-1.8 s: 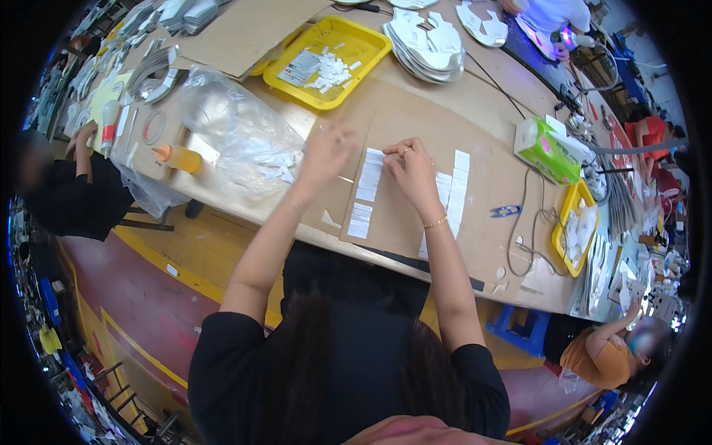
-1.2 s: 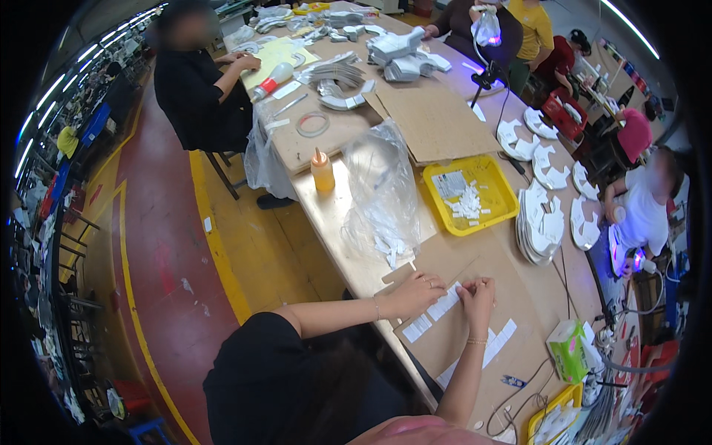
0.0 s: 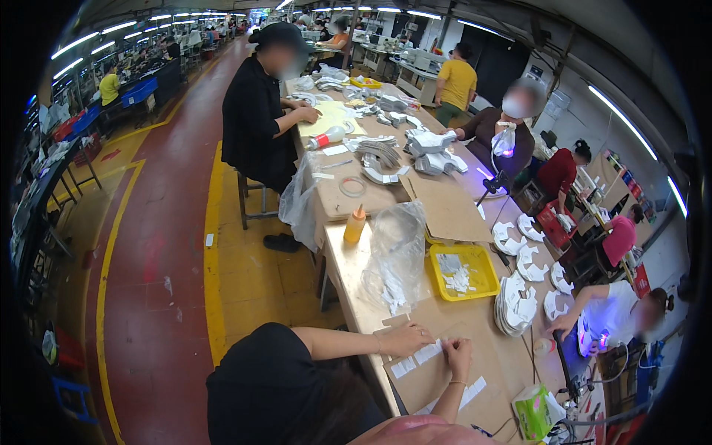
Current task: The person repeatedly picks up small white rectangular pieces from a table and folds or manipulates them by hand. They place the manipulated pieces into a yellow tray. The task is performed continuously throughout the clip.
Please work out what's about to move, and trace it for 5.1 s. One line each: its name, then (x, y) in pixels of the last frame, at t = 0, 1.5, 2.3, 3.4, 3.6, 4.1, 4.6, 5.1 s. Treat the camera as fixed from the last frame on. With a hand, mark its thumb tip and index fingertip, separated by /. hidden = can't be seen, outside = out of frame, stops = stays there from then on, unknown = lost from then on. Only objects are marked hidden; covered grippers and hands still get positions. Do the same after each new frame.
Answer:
small white rectangular piece: (441, 345) (443, 374) (448, 371) (463, 373) (464, 376) (472, 383) (472, 385) (467, 386)
left hand: (422, 347)/(431, 343) (431, 367)/(430, 367) (438, 363)/(437, 359) (446, 374)/(451, 371) (442, 377)/(449, 373) (443, 386)/(454, 384) (441, 393)/(451, 389) (435, 390)/(448, 385)
right hand: (444, 343)/(451, 346) (438, 378)/(433, 375) (438, 374)/(438, 372) (444, 382)/(449, 383) (444, 385)/(449, 386) (445, 394)/(454, 395) stops

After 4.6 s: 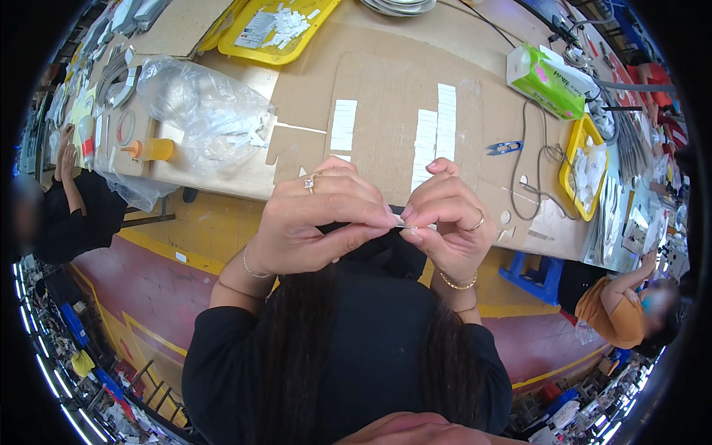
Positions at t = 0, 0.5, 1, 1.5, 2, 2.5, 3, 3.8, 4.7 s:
small white rectangular piece: (400, 224) (390, 214) (380, 195) (379, 162) (347, 91) hidden hidden hidden hidden
small white rectangular piece: (346, 102) (346, 102) (346, 102) (346, 102) (346, 102) (346, 102) (349, 104) (381, 78) (348, 154)
small white rectangular piece: (345, 108) (345, 108) (345, 108) (345, 108) (345, 108) (345, 108) (356, 101) (374, 89) hidden
left hand: (381, 232)/(384, 223) (373, 224)/(379, 209) (368, 196)/(365, 190) (365, 165)/(359, 162) (335, 99)/(331, 106) (300, 83)/(297, 80) (330, 142)/(336, 125) (267, 136)/(254, 135) (299, 153)/(291, 141)
right hand: (392, 232)/(410, 221) (389, 224)/(407, 218) (386, 199)/(398, 195) (386, 195)/(410, 164) (405, 169)/(409, 161) (370, 134)/(372, 128) (355, 106)/(361, 101) (383, 83)/(392, 86) (355, 145)/(363, 141)

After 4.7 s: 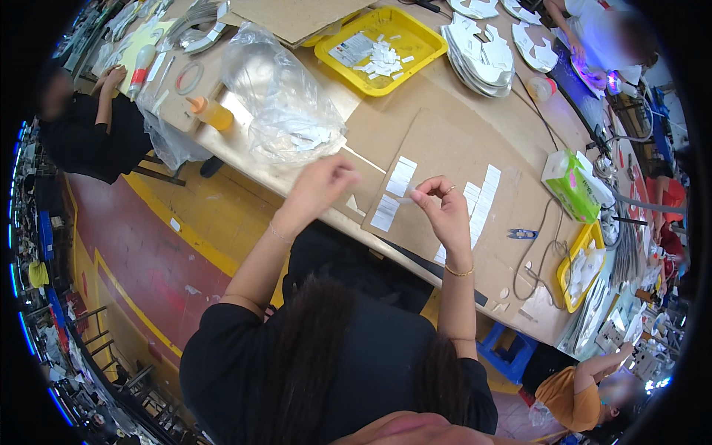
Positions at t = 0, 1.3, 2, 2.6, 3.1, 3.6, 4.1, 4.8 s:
small white rectangular piece: (405, 200) (426, 215) (444, 230) (441, 234) (442, 240) (446, 253) (449, 265) (459, 283)
small white rectangular piece: hidden (432, 185) (444, 177) (450, 193) (456, 200) (463, 217) (466, 232) (462, 260)
left hand: (356, 181)/(350, 166) (423, 209)/(431, 187) (428, 221)/(442, 185) (438, 238)/(453, 193) (439, 245)/(458, 200) (433, 255)/(459, 221) (432, 258)/(467, 241) (427, 284)/(463, 269)
right hand: (411, 194)/(418, 193) (424, 221)/(432, 215) (444, 236)/(444, 230) (451, 238)/(449, 235) (445, 248)/(445, 244) (437, 257)/(450, 252) (433, 268)/(453, 267) (437, 287)/(457, 290)

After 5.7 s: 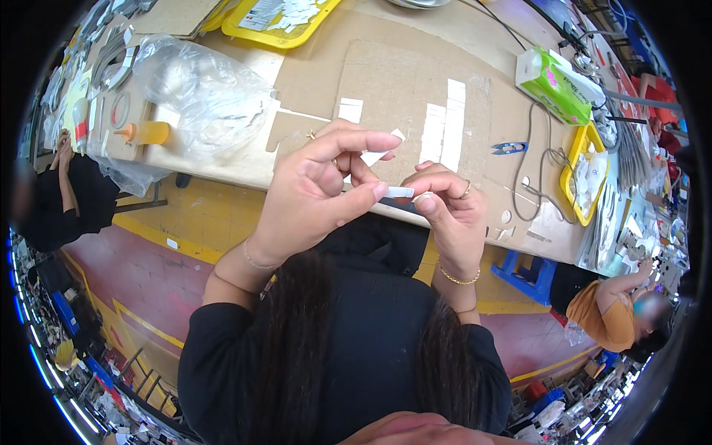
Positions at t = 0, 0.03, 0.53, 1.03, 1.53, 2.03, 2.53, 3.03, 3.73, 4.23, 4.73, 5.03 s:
small white rectangular piece: (398, 192) (399, 192) (368, 99) hidden hidden hidden hidden hidden hidden hidden hidden hidden
small white rectangular piece: (380, 149) (380, 149) (344, 65) (362, 86) (382, 112) (403, 140) (407, 174) (409, 208) (415, 213) (412, 186) hidden hidden
left hand: (379, 190)/(392, 140) (379, 188)/(392, 137) (350, 98)/(347, 59) (292, 10)/(287, 1) (291, 14)/(288, 1) (384, 140)/(389, 129) (398, 177)/(401, 165) (387, 207)/(404, 199) (391, 213)/(413, 203) (397, 179)/(391, 177) outside (305, 15)/(298, 13)
right hand: (409, 197)/(408, 193) (408, 195)/(407, 191) (404, 171)/(409, 162) (419, 165)/(419, 162) (407, 167)/(408, 164) (427, 142)/(411, 139) (406, 187)/(409, 171) (400, 216)/(417, 204) (401, 220)/(419, 213) (401, 236)/(411, 191) (405, 195)/(409, 182) (413, 172)/(414, 168)

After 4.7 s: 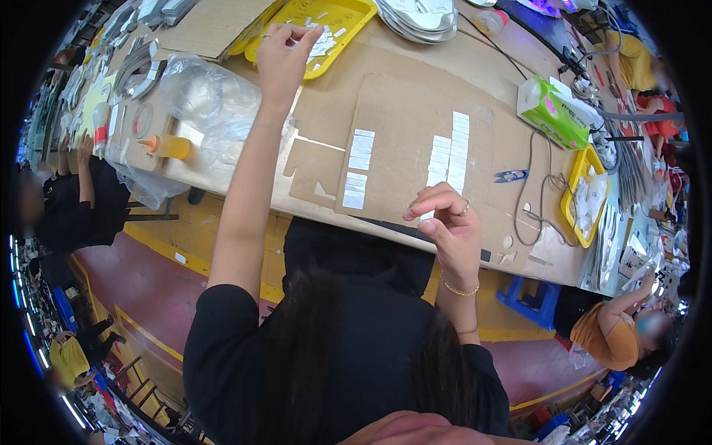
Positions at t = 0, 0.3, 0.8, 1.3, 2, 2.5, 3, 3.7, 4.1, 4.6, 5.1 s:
small white rectangular piece: (365, 132) (365, 132) (365, 132) (368, 134) (421, 203) (418, 242) (420, 266) (421, 266) (423, 220) (358, 81) hidden
left hand: (322, 34)/(310, 36) (323, 50)/(316, 48) (360, 136)/(359, 128) (359, 133)/(356, 130) (398, 205)/(399, 198) (396, 254)/(399, 242) (397, 273)/(400, 266) (397, 274)/(399, 268) (398, 235)/(395, 201) (337, 85)/(337, 75) (349, 113)/(349, 101)
right hand: (411, 224)/(416, 212) (419, 204)/(420, 200) (383, 190)/(386, 185) (379, 207)/(381, 199) (414, 210)/(410, 203) (406, 254)/(418, 244) (408, 280)/(420, 271) (412, 281)/(425, 269) (413, 262)/(423, 240) (418, 222)/(442, 195) (543, 396)/(428, 433)

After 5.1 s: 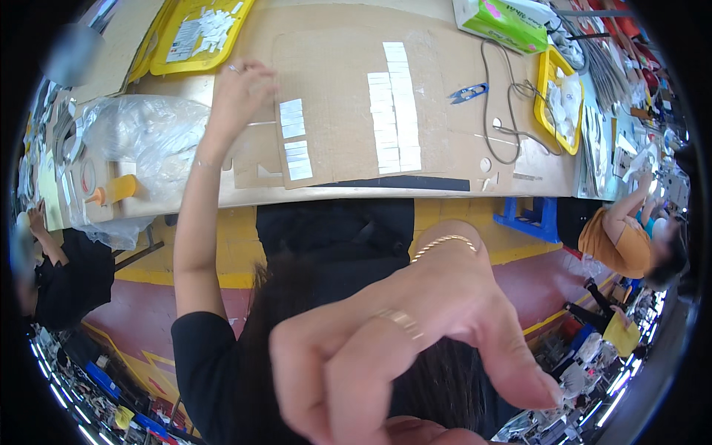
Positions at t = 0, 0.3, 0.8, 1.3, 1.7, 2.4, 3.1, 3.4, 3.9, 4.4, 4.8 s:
small white rectangular piece: (290, 103) (290, 103) (290, 103) (290, 103) (295, 106) (321, 115) (340, 182) (343, 189) (340, 218) (346, 198) (349, 165)
left hand: (268, 83)/(266, 70) (286, 110)/(283, 101) (286, 110)/(282, 104) (289, 109)/(283, 105) (293, 107)/(288, 104) (315, 119)/(306, 89) (340, 184)/(339, 139) (339, 193)/(339, 150) (347, 224)/(362, 198) (342, 199)/(340, 165) (344, 168)/(338, 128)
right hand: (550, 377)/outside (571, 329)/outside (617, 324)/outside (461, 198)/(362, 238) (329, 192)/(331, 170) (345, 155)/(344, 144) (350, 188)/(354, 174) (356, 191)/(366, 182) (354, 220)/(377, 205) (361, 216)/(370, 176) (360, 169)/(363, 162)

